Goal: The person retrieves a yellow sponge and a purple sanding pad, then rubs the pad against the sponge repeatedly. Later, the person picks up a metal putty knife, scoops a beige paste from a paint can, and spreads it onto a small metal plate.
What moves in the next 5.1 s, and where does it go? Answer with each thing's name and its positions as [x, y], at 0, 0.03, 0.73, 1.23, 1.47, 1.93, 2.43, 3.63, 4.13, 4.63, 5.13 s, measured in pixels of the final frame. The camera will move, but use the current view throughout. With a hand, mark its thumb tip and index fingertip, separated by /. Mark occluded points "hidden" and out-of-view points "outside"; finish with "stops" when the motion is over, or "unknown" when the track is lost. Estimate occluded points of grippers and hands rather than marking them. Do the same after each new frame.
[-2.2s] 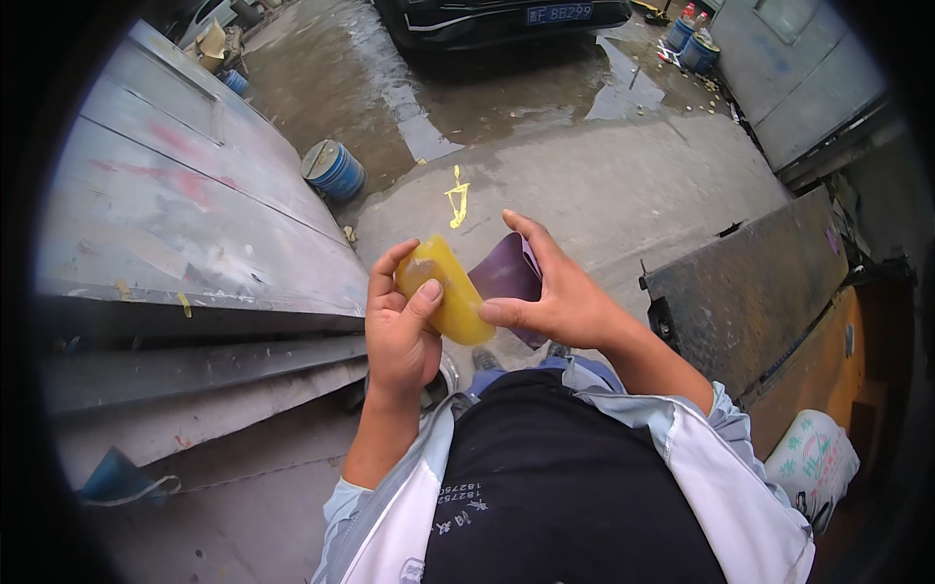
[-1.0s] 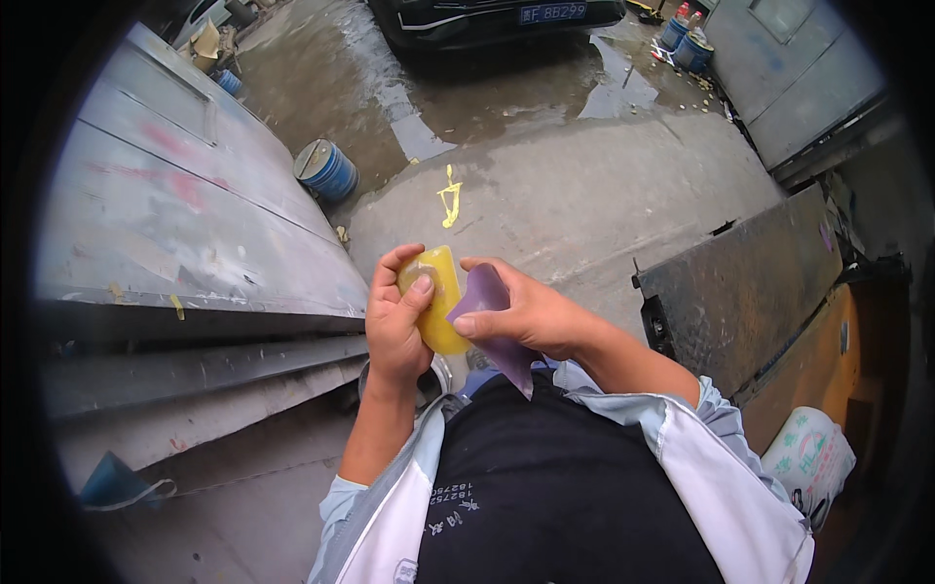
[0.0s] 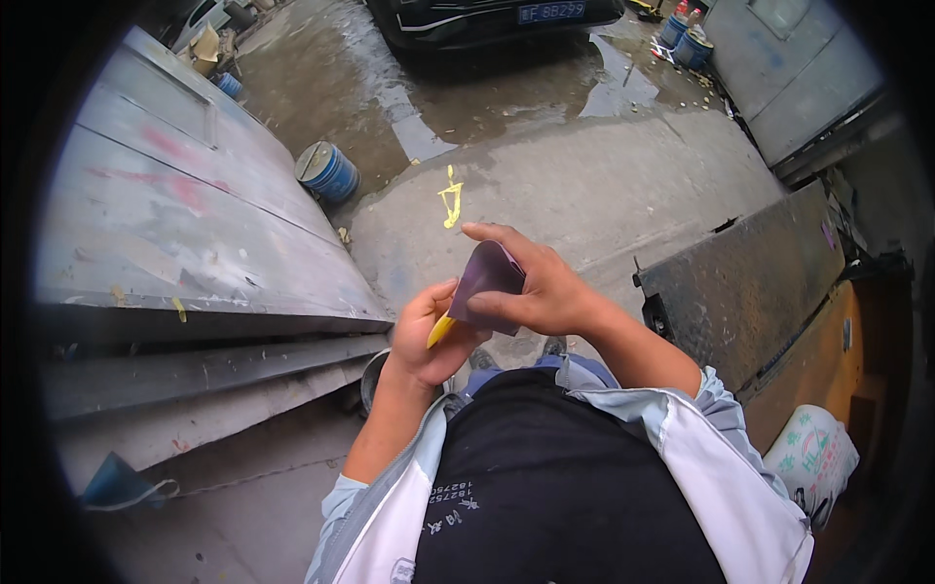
yellow plastic spreader: [441, 328] [443, 326] [445, 297] [444, 300] [449, 297] [464, 301] [466, 300] [418, 264] [430, 279] [410, 275] [438, 287]
purple sandpaper sheet: [488, 286] [489, 285] [523, 289] [510, 299] [527, 298] [514, 286] [498, 255] [513, 216] [467, 240] [494, 262] [478, 275]
left hand: [445, 279]/[489, 271] [445, 277]/[495, 274] [394, 277]/[447, 253] [428, 287]/[416, 279] [427, 291]/[414, 268] [440, 279]/[449, 264] [443, 267]/[453, 251] [385, 233]/[397, 222] [404, 246]/[414, 234] [386, 247]/[395, 234] [412, 257]/[422, 242]
right hand: [480, 308]/[470, 224] [479, 305]/[471, 225] [511, 295]/[505, 229] [499, 311]/[495, 246] [513, 307]/[510, 244] [485, 282]/[496, 235] [464, 256]/[480, 201] [499, 194]/[553, 157] [432, 247]/[483, 179] [471, 259]/[507, 195] [439, 262]/[452, 226]

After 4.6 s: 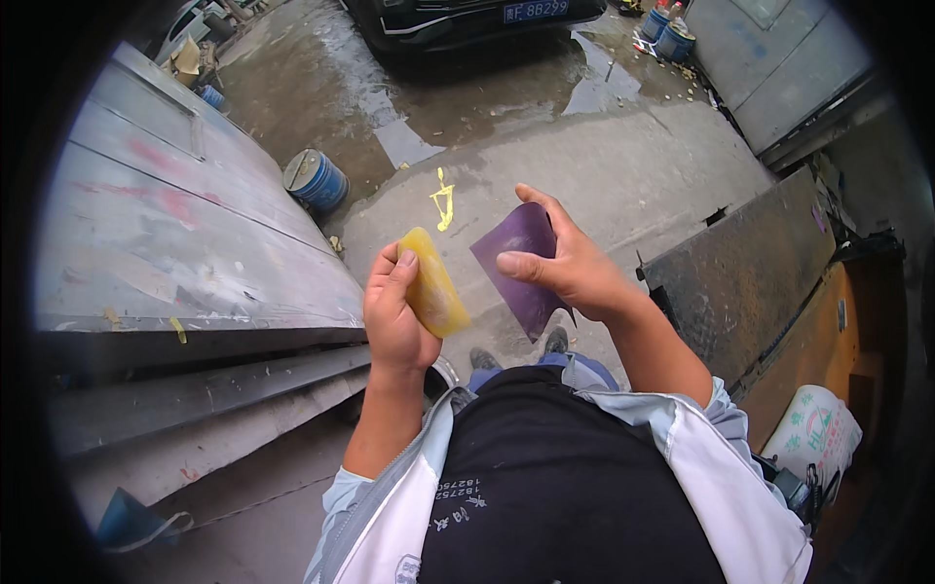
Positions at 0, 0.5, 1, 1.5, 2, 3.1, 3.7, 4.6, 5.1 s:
yellow plastic spreader: [432, 282] [462, 292] [433, 269] [472, 289] [436, 277] [437, 280] [443, 319] [461, 303] [448, 307]
purple sandpaper sheet: [519, 264] [503, 278] [538, 269] [510, 248] [504, 288] [505, 289] [503, 299] [513, 297] [554, 282]
left hand: [405, 254]/[413, 239] [433, 263]/[443, 247] [406, 240]/[411, 229] [457, 259]/[459, 247] [408, 254]/[411, 244] [430, 273]/[402, 238] [435, 310]/[436, 293] [448, 282]/[455, 255] [441, 257]/[462, 263]
right hand: [502, 262]/[523, 196] [470, 267]/[469, 229] [515, 266]/[535, 205] [483, 257]/[513, 184] [477, 308]/[507, 228] [501, 277]/[499, 234] [499, 299]/[489, 249] [506, 300]/[492, 246] [550, 274]/[543, 230]

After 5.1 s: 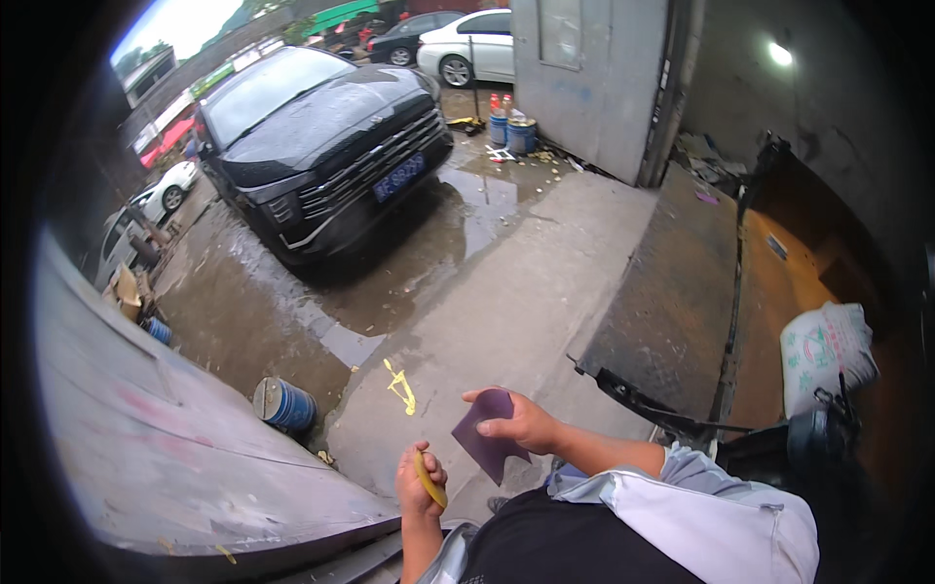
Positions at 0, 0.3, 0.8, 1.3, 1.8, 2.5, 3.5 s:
yellow plastic spreader: [430, 480] [453, 446] [549, 368] [549, 367] [610, 431] [659, 556] outside
purple sandpaper sheet: [489, 431] [510, 406] [577, 394] [582, 443] [598, 499] outside outside
left hand: [406, 446]/[424, 445] [430, 412]/[468, 410] [548, 340]/[555, 341] [580, 352]/[572, 356] [638, 415]/[637, 426] [683, 546]/[683, 549] outside
right hand: [481, 428]/[464, 397] [536, 381]/[525, 361] [617, 361]/[614, 348] [625, 425]/[632, 417] [637, 530]/[642, 523] outside outside

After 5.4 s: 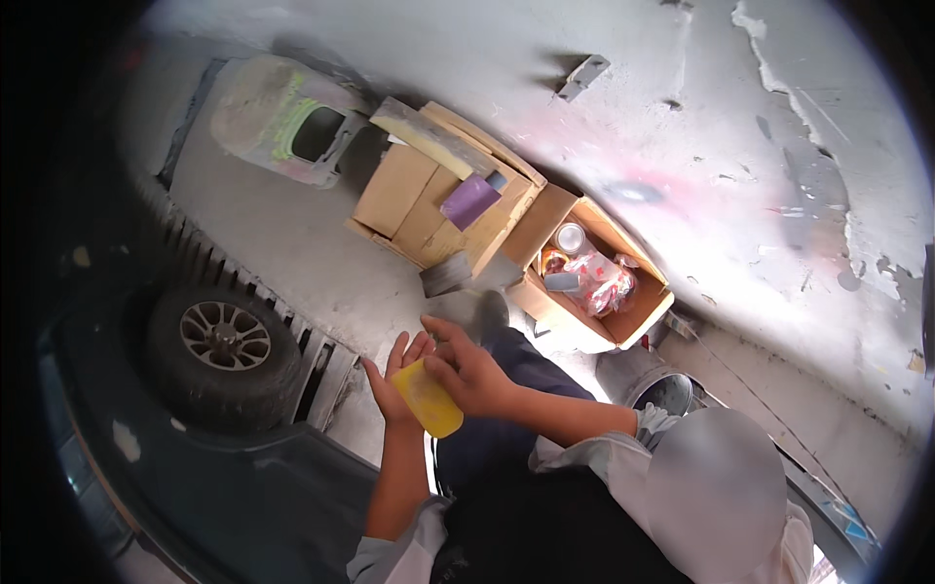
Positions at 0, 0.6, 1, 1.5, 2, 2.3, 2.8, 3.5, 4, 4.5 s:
yellow plastic spreader: [428, 397] [444, 333] [454, 347] [465, 334] [457, 334] [461, 311] [465, 297] [457, 153] stops
left hand: [363, 352]/[410, 327] [417, 319]/[443, 317] [411, 311]/[450, 302] [429, 303]/[445, 308] [434, 303]/[446, 314] [433, 295]/[450, 289] [455, 312]/[461, 317] [436, 340]/[435, 342] [437, 291]/[425, 291] [426, 301]/[420, 293]
right hand: [432, 370]/[428, 321] [446, 333]/[442, 303] [464, 333]/[478, 306] [469, 330]/[479, 294] [464, 341]/[465, 306] [470, 313]/[489, 287] [473, 295]/[491, 276] [485, 183]/[501, 175] [506, 375]/[504, 362] [520, 384]/[515, 364]

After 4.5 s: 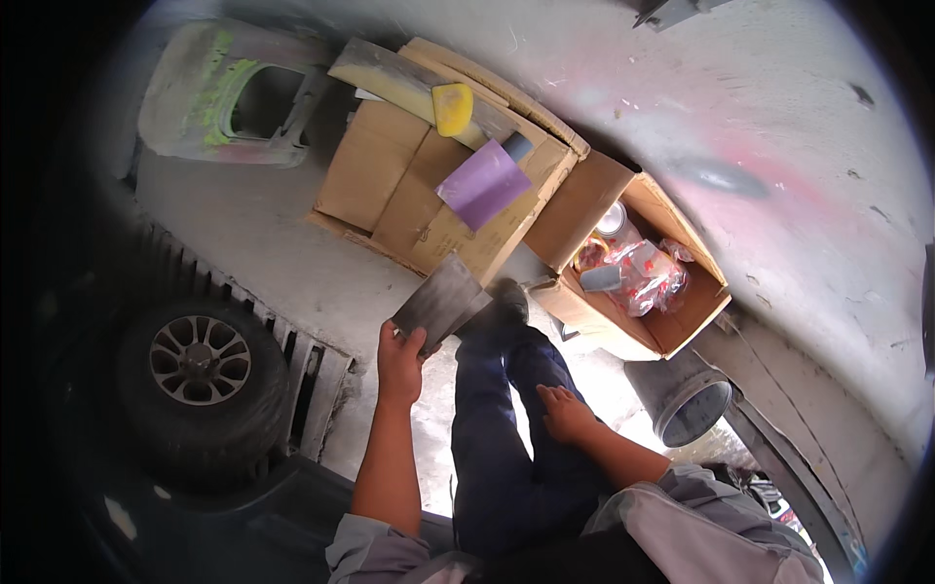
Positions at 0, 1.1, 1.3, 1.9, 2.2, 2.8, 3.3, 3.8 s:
dark metal scraper: [437, 304] outside outside outside outside outside stops
gray rectangular metal plate: [462, 302] outside [585, 583] outside outside outside stops
left hand: [420, 329]/[411, 315] outside/[429, 582] outside outside outside outside stops
right hand: [548, 415]/[540, 388] outside/[533, 565] outside/[617, 572] outside outside outside stops

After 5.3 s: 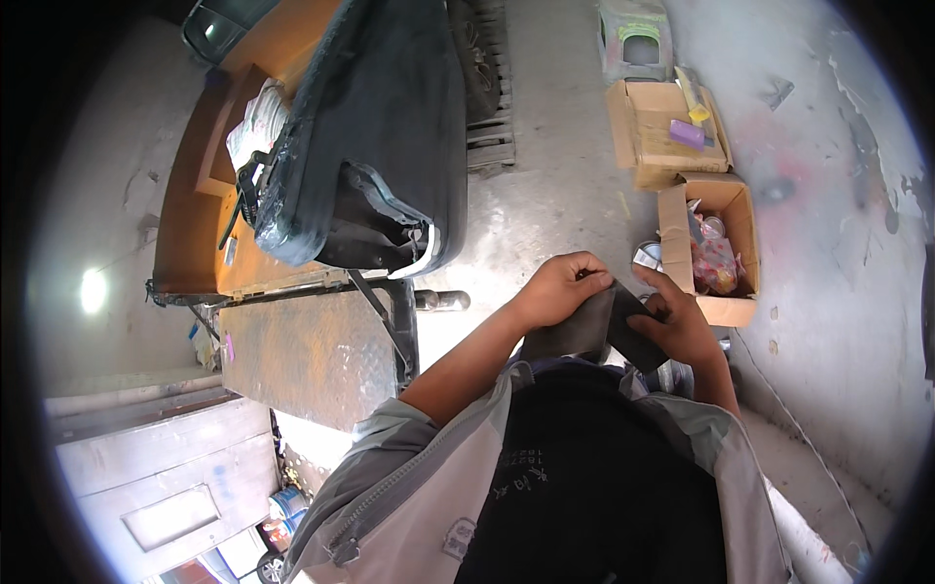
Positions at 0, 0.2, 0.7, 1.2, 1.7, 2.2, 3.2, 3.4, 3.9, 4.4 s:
dark metal scraper: [573, 330] [579, 332] [582, 327] [539, 303] [557, 289] [575, 262] [556, 271] [558, 269] [555, 264] [554, 257]
gray rectangular metal plate: [637, 328] [638, 332] [660, 291] [588, 285] [578, 282] [595, 251] [574, 257] [576, 255] [572, 249] [570, 248]
paint can with pale lid: [647, 258] [647, 258] [647, 258] [647, 258] [647, 258] [647, 258] [646, 254] [628, 253] [601, 252] [601, 252]
white tube with yellow cap: [647, 263] [647, 263] [647, 263] [647, 263] [647, 263] [647, 263] [638, 255] [623, 254] [602, 253] [603, 254]
left hand: [606, 279]/[605, 280] [614, 284]/[613, 288] [608, 286]/[598, 298] [575, 268]/[569, 274] [567, 269]/[563, 277] [587, 240]/[584, 246] [564, 247]/[564, 252] [566, 244]/[565, 249] [561, 238]/[560, 244] [559, 236]/[557, 242]
right hand: [635, 327]/[638, 269] [636, 327]/[637, 270] [669, 280]/[685, 243] [626, 297]/[636, 290] [641, 302]/[648, 306] [661, 291]/[669, 290] [670, 272]/[682, 266] [650, 258]/[657, 254] [627, 248]/[639, 244] [596, 260]/[616, 247]

